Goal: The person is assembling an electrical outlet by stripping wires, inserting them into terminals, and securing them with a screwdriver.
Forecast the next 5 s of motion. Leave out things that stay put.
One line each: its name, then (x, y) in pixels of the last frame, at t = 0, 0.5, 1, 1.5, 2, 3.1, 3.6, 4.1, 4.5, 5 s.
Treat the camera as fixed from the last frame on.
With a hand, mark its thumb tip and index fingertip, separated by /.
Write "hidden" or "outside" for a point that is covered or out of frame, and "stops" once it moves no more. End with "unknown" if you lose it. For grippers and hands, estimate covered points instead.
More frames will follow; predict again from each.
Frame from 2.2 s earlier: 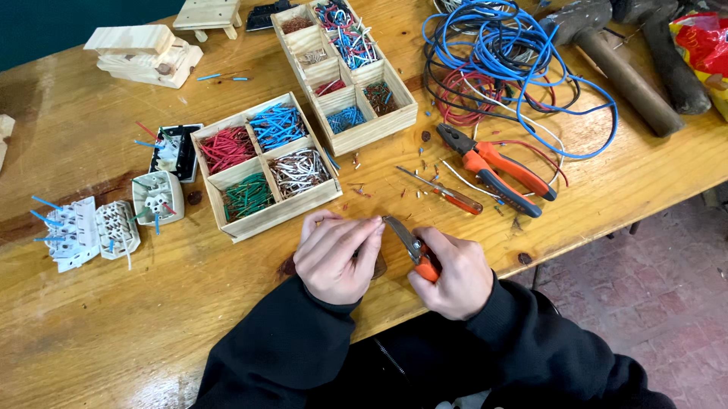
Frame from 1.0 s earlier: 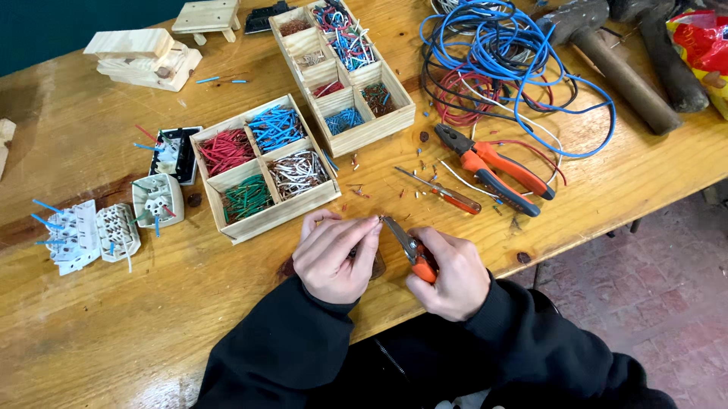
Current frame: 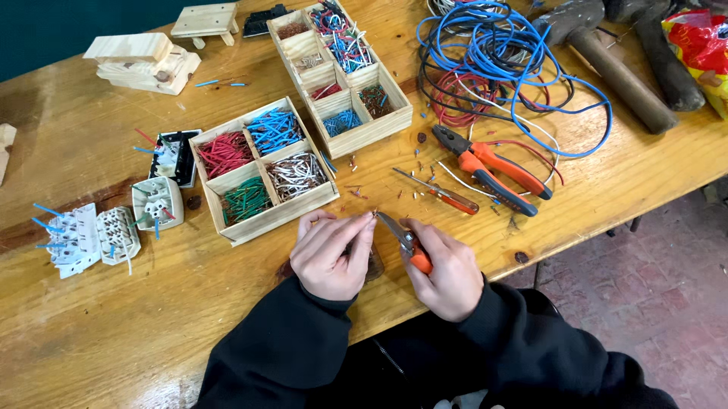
orange-handled pruning shears: (413, 248) (416, 249) (420, 248) (424, 246) (420, 244) (418, 247) (421, 244) (457, 231) (477, 212) (492, 207)
short blue wire piece: (373, 214) (376, 216) (381, 221) (383, 224) hidden hidden hidden hidden (396, 256) (399, 271)
left hand: (371, 217)/(374, 216) (375, 219)/(377, 217) (378, 224)/(380, 222) (379, 225)/(380, 225) (374, 221)/(377, 218) (373, 222)/(377, 220) (367, 220)/(371, 216) (372, 219)/(374, 218) (417, 256)/(421, 256) (425, 270)/(425, 271)
right hand: (405, 252)/(402, 224) (413, 253)/(412, 217) (421, 261)/(426, 209) (425, 258)/(437, 203) (403, 251)/(414, 232) (405, 251)/(415, 239) (402, 246)/(412, 224) (446, 230)/(421, 230) (483, 194)/(450, 210) (495, 189)/(462, 194)

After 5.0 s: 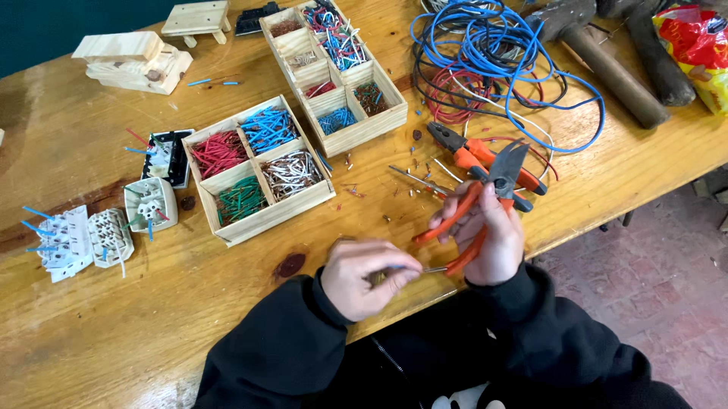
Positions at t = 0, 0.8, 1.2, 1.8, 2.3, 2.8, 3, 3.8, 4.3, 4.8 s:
orange-handled pruning shears: (487, 202) (418, 246) (419, 248) (416, 246) (416, 247) (415, 247) (415, 248) (418, 245) stops
short blue wire piece: (395, 268) (357, 243) (355, 246) (350, 245) (349, 245) (349, 244) (349, 243) (354, 243) (349, 239) (340, 234)
left hand: (421, 266)/(421, 267) (383, 233)/(381, 227) (386, 231)/(384, 230) (382, 226)/(383, 225) (377, 227)/(379, 223) (376, 224)/(378, 222) (376, 224)/(378, 222) (382, 227)/(383, 226) (373, 219)/(373, 220) (365, 212)/(367, 214)
right hand: (490, 185)/(456, 191) (409, 253)/(414, 224) (407, 254)/(413, 230) (415, 259)/(414, 230) (414, 261)/(413, 234) (413, 262)/(409, 237) (414, 263)/(406, 238) (417, 254)/(416, 225) (414, 260)/(412, 249) (413, 260)/(412, 264)

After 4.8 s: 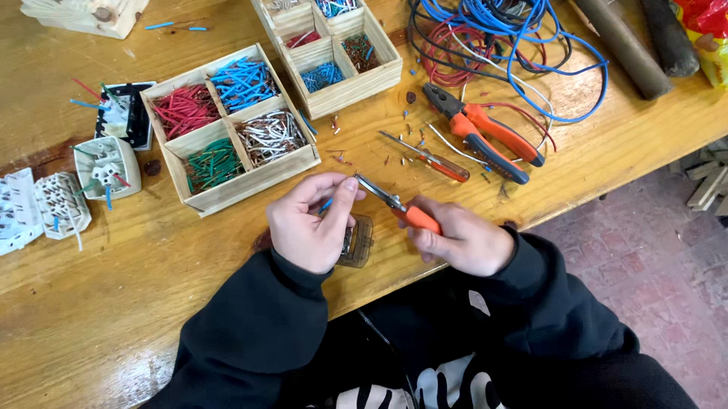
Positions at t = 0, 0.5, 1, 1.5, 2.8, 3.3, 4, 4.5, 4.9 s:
orange-handled pruning shears: (409, 212) (409, 216) (463, 195) (499, 174) (415, 221) (411, 229) stops
short blue wire piece: (328, 204) (329, 202) (317, 199) (331, 205) (343, 212) stops
left hand: (355, 181)/(357, 183) (356, 181)/(359, 182) (339, 174)/(342, 172) (360, 190)/(366, 186) (368, 209)/(374, 208) (366, 202)/(369, 197) (373, 202)/(372, 200) (366, 197)/(370, 199) (369, 195)/(369, 199)
right hand: (406, 234)/(403, 237) (404, 243)/(400, 198) (425, 218)/(424, 163) (510, 193)/(454, 158) (419, 225)/(406, 199) (415, 239)/(400, 211) (414, 241)/(400, 212) stops

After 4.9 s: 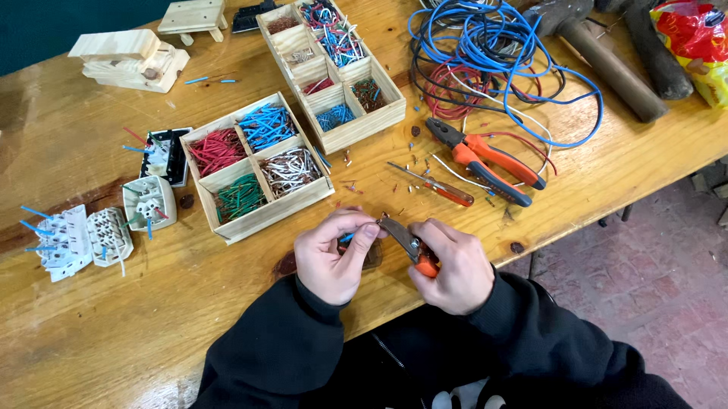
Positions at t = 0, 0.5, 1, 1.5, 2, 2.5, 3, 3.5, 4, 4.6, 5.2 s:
short blue wire piece: (349, 236) (349, 235) (350, 237) (349, 235) (345, 229) (350, 231) (349, 231) (349, 231) (346, 233) (348, 235) (373, 225)
right hand: (417, 264)/(407, 237) (417, 265)/(403, 233) (415, 265)/(409, 239) (414, 261)/(410, 238) (421, 253)/(411, 219) (415, 258)/(410, 231) stops

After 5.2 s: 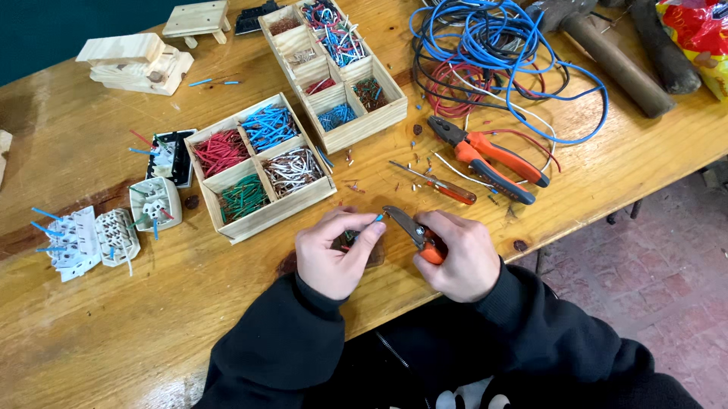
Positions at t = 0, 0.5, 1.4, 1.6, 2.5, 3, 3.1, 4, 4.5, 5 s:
orange-handled pruning shears: (423, 239) (424, 242) (433, 238) (491, 215) (437, 166) (389, 201) stops
short blue wire piece: (373, 222) (376, 223) (365, 228) (356, 221) (351, 207) (350, 203) (355, 206) (366, 226) (380, 227) (367, 229)
orange and gray combination pliers: (481, 151) (481, 151) (481, 151) (481, 151) (481, 151) (481, 151) (481, 151) (463, 215) (462, 223) (462, 224)
left hand: (383, 224)/(378, 221) (372, 219)/(383, 234) (354, 215)/(366, 261) (342, 210)/(357, 250) (340, 203)/(365, 192) (364, 203)/(360, 197) (365, 205)/(364, 200) (376, 222)/(375, 217) (383, 228)/(384, 224) (382, 224)/(382, 221)
right hand: (419, 254)/(415, 227) (416, 256)/(412, 230) (425, 245)/(417, 218) (472, 201)/(464, 196) (425, 164)/(416, 150) (411, 188)/(424, 162) (452, 169)/(463, 141) (476, 231)/(447, 202) (477, 229)/(441, 207) (481, 227)/(448, 209)

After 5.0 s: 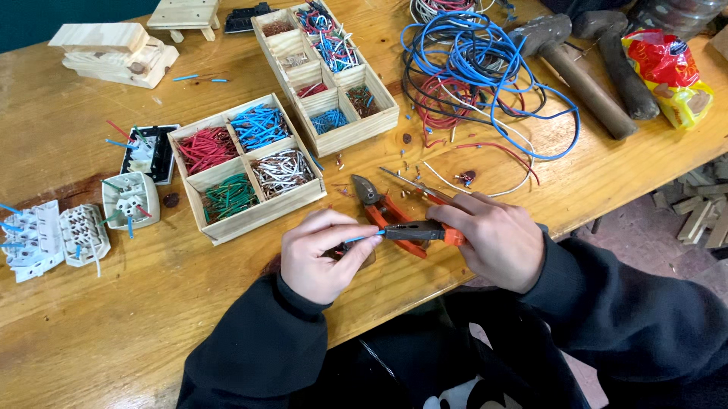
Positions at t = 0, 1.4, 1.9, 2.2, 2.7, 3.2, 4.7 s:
short blue wire piece: (362, 237) (352, 238) (356, 235) (358, 236) (355, 238) (341, 245) (361, 237)
left hand: (376, 233)/(377, 230) (374, 231)/(373, 235) (371, 232)/(371, 230) (373, 232)/(373, 230) (373, 232)/(372, 235) (371, 230)/(358, 253) (375, 232)/(373, 233)
right hand: (467, 239)/(436, 221) (469, 226)/(431, 206) (476, 219)/(435, 204) (474, 220)/(430, 204) (469, 220)/(431, 206) (464, 216)/(429, 200) (468, 223)/(433, 208)

